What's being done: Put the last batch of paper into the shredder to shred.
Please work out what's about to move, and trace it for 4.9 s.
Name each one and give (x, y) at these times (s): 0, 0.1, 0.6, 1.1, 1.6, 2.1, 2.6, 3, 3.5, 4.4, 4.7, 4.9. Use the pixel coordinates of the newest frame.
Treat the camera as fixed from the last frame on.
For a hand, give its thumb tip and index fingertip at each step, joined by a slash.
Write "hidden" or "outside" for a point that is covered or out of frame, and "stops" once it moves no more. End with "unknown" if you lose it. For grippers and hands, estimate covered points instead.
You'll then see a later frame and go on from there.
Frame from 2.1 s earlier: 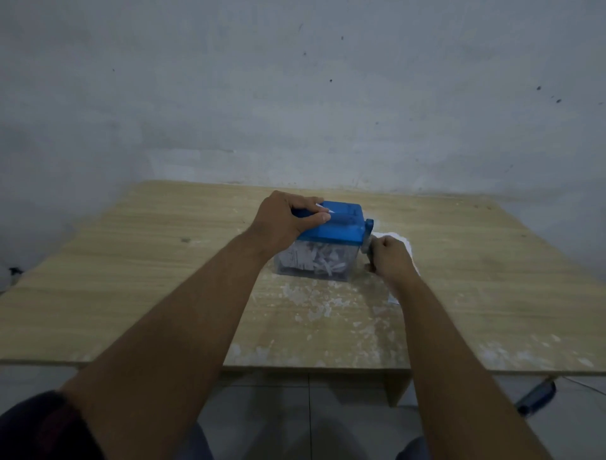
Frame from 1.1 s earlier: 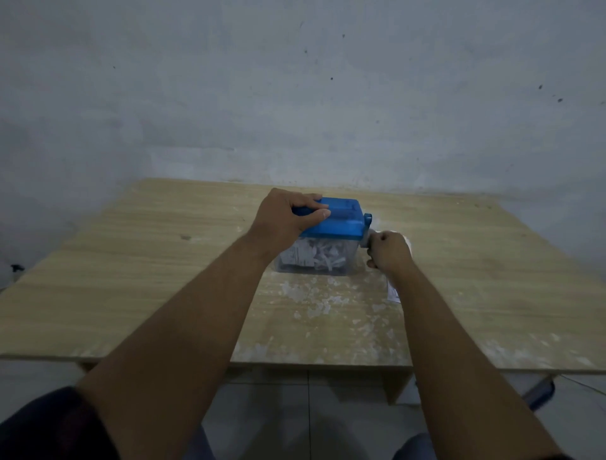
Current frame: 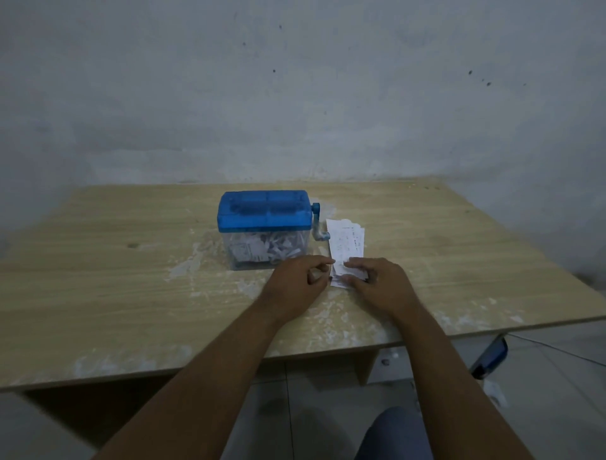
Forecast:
white paper strip with faint writing: (347, 248) (347, 249) (342, 251) (335, 253) (341, 253) (308, 218) (226, 128) (234, 156) (244, 166) (252, 177) (251, 180) (250, 184)
left hand: (328, 275)/(332, 257) (328, 275)/(332, 257) (328, 278)/(335, 260) (329, 274)/(337, 259) (327, 248)/(338, 249) (318, 208)/(316, 197) (247, 155)/(256, 140) (248, 183)/(258, 173) (268, 196)/(266, 185) (273, 205)/(264, 192) (271, 204)/(266, 203) (272, 206)/(267, 206)
right hand: (346, 274)/(347, 261) (349, 269)/(347, 264) (352, 271)/(350, 272) (351, 271)/(346, 272) (355, 266)/(360, 263) (338, 220)/(341, 205) (275, 162)/(264, 117) (272, 177)/(262, 144) (279, 186)/(269, 149) (330, 226)/(325, 241) (335, 211)/(327, 217) (334, 196)/(330, 207)

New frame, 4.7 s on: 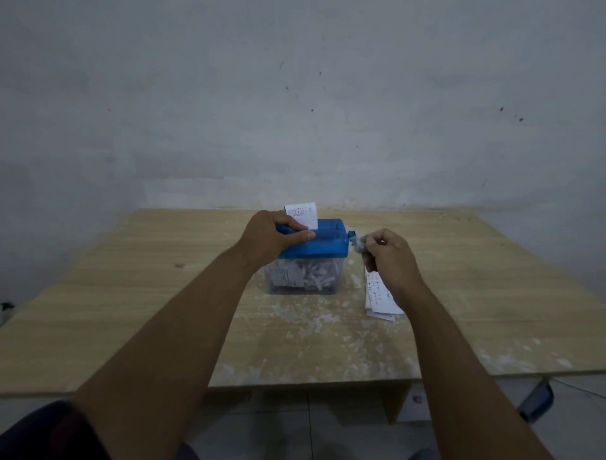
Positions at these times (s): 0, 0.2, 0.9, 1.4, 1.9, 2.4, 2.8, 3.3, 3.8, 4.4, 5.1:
white paper strip with faint writing: (302, 215) (303, 218) (303, 221) (304, 219) (304, 219) (306, 216) (304, 211) (306, 205) (306, 202) (307, 206) (310, 209)
left hand: (310, 234)/(305, 232) (311, 236)/(306, 235) (317, 240)/(307, 236) stops
right hand: (371, 242)/(363, 248) (371, 228)/(367, 238) (359, 251)/(354, 258) (377, 227)/(370, 226) (357, 244)/(353, 251) (374, 239)/(369, 245) (364, 201)/(361, 210) (363, 263)/(360, 274) (371, 206)/(364, 217) (360, 259)/(354, 268) (364, 198)/(360, 210)

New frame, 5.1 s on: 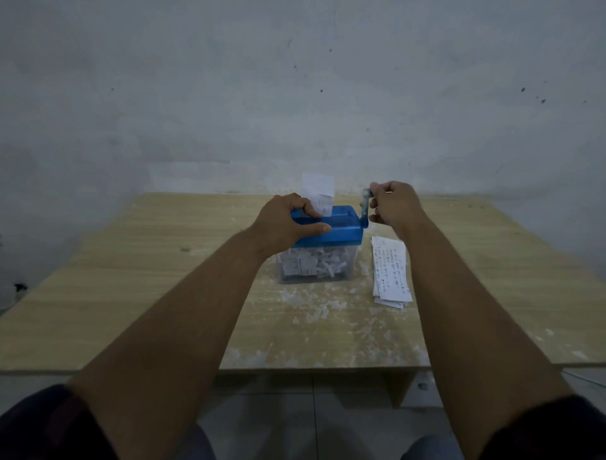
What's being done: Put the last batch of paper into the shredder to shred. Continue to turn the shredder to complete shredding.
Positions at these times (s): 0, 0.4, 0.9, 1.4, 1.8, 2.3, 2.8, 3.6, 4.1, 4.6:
white paper strip with faint writing: (318, 193) (319, 198) (318, 200) (319, 206) (321, 211) (325, 213) hidden hidden hidden hidden
torn paper strip with dense handwriting: (391, 269) (391, 269) (391, 269) (391, 269) (391, 269) (391, 269) (391, 269) (391, 269) (391, 269) (429, 274)
left hand: (327, 228)/(316, 222) (326, 227)/(317, 223) (328, 226)/(327, 217) (327, 228)/(326, 217) (327, 228)/(325, 216) (328, 227)/(327, 214) (329, 228)/(326, 217) (328, 228)/(325, 216) (348, 268)/(346, 260) (364, 279)/(373, 281)
right hand: (375, 182)/(370, 195) (369, 223)/(367, 228) (388, 222)/(379, 229) (365, 216)/(365, 226) (386, 242)/(380, 255) (375, 183)/(374, 197) (375, 246)/(372, 262) (370, 236)/(367, 243) (408, 283)/(402, 277) (386, 295)/(386, 275)

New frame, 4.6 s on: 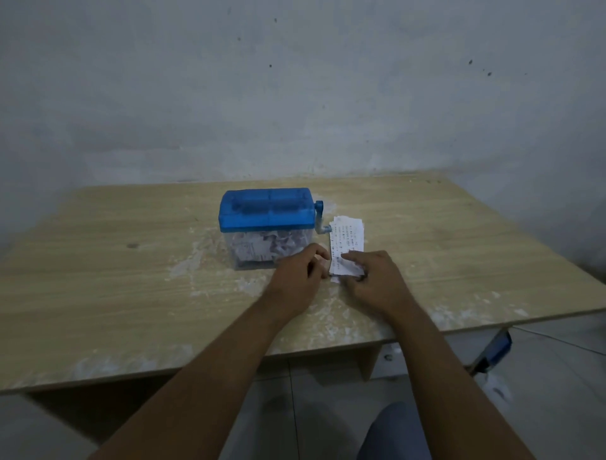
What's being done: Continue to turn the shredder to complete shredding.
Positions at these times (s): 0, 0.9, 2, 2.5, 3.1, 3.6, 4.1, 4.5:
torn paper strip with dense handwriting: (347, 246) (346, 246) (290, 209) (258, 118) (238, 126) (240, 148) (231, 125) (235, 138)
left hand: (322, 259)/(330, 260) (325, 268)/(330, 260) (310, 211)/(292, 198) (268, 166)/(268, 159) (249, 188)/(253, 179) (270, 194)/(268, 187) (277, 203)/(269, 193) (275, 204)/(268, 197)
right hand: (345, 274)/(345, 253) (350, 261)/(347, 262) (342, 202)/(336, 197) (290, 176)/(300, 151) (273, 184)/(263, 165) (272, 185)/(267, 168) (323, 178)/(310, 177) (336, 233)/(325, 237)

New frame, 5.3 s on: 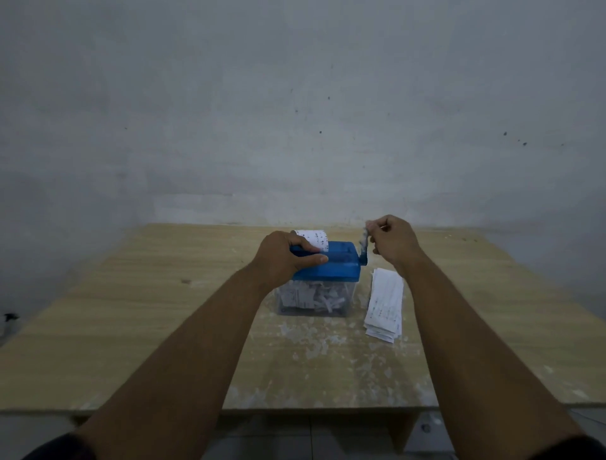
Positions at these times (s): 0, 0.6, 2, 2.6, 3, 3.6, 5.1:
torn paper strip with dense handwriting: (313, 239) (315, 231) (318, 225) (320, 232) (322, 233) (324, 242) (326, 251)
right hand: (369, 219)/(370, 231) (371, 280)/(369, 297) (387, 261)/(379, 266) (364, 253)/(365, 263) (378, 277)/(372, 291) (365, 243)/(365, 249) (372, 282)/(368, 292)

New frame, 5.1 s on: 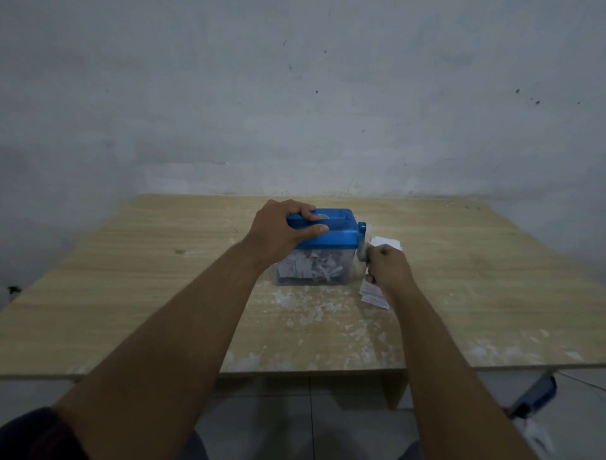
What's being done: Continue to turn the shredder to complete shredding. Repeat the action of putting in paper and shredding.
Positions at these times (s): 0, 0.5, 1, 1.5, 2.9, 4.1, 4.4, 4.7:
white paper strip with light print: (375, 275) (375, 275) (375, 275) (375, 275) (391, 262) (382, 270) (391, 272) (380, 223)
left hand: (325, 227)/(319, 222) (323, 231)/(315, 227) (324, 230)/(316, 226) (323, 230)/(315, 226) (358, 287)/(365, 285) (352, 272)/(360, 284) (378, 285)/(382, 275) (362, 224)/(369, 214)
right hand: (369, 249)/(365, 259) (383, 201)/(374, 207) (371, 254)/(365, 262) (383, 195)/(373, 206) (381, 290)/(377, 282) (369, 293)/(372, 291) (394, 269)/(390, 257) (381, 230)/(385, 202)

